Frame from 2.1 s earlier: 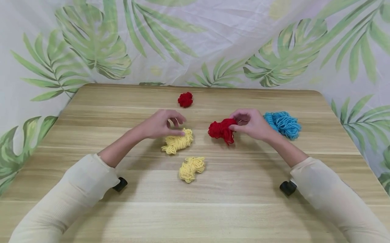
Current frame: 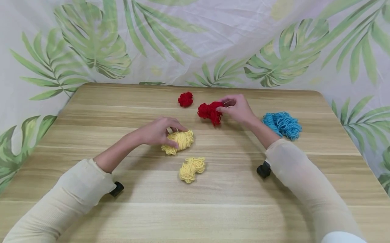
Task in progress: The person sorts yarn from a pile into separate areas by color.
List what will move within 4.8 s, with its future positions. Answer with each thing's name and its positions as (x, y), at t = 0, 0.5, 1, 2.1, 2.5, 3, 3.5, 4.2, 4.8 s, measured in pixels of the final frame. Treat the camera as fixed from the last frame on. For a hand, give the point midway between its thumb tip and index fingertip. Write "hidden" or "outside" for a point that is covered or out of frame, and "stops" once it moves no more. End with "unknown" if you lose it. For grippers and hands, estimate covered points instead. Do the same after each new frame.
large red yarn bundle: (211, 112) (210, 108) (207, 104) (204, 98) stops
large yellow yarn bundle: (179, 141) (179, 141) (179, 141) (179, 141) (179, 141) (179, 141) (178, 141) (171, 138) (164, 136)
right hand: (210, 107) (209, 103) (206, 99) (203, 92) (203, 93) (202, 95) (203, 95) (207, 103) (204, 115)

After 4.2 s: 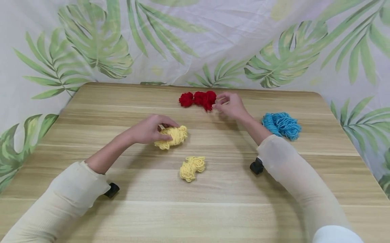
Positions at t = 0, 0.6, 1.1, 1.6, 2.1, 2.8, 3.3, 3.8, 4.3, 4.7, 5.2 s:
large yellow yarn bundle: (172, 137) (165, 135) (159, 133) (154, 132) (147, 129) (134, 125) (127, 124) (119, 124) (114, 125) stops
small yellow yarn bundle: (192, 168) (192, 168) (192, 168) (192, 168) (192, 168) (192, 168) (192, 168) (192, 169) (191, 169) (190, 170) (187, 159)
left hand: (169, 133) (162, 130) (156, 129) (150, 128) (143, 126) (131, 121) (123, 120) (115, 119) (110, 120) (109, 121) (107, 124)
right hand: (208, 103) (204, 114) (202, 121) (198, 128) (198, 131) (191, 145) (190, 159) (190, 162) (190, 161) (190, 161) (189, 152)

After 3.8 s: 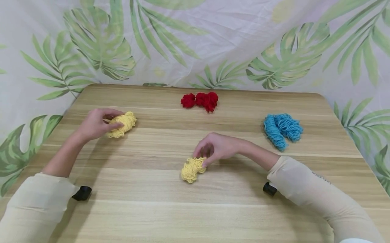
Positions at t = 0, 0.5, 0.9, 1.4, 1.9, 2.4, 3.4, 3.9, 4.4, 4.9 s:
small yellow yarn bundle: (193, 169) (192, 170) (192, 171) (189, 159) (185, 146) (182, 137) (175, 130) (169, 129) (162, 130) (156, 128)
left hand: (118, 120) (113, 121) (112, 121) (110, 124) stops
right hand: (192, 163) (191, 162) (192, 162) (191, 152) (188, 141) (185, 133) (177, 128) (170, 126) (164, 126) (157, 125)

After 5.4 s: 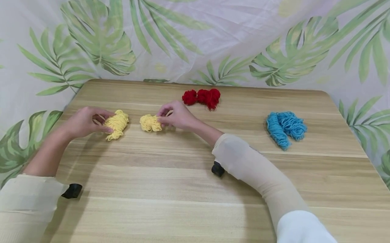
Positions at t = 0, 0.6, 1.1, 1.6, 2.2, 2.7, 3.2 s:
small yellow yarn bundle: (151, 123) (145, 122) (140, 121) (136, 123) (133, 127) stops
left hand: (109, 123) (109, 123) (109, 124) (109, 124) (110, 123) (110, 123) (111, 116)
right hand: (151, 120) (145, 119) (139, 118) (135, 122) (133, 129) (133, 130) (146, 127)

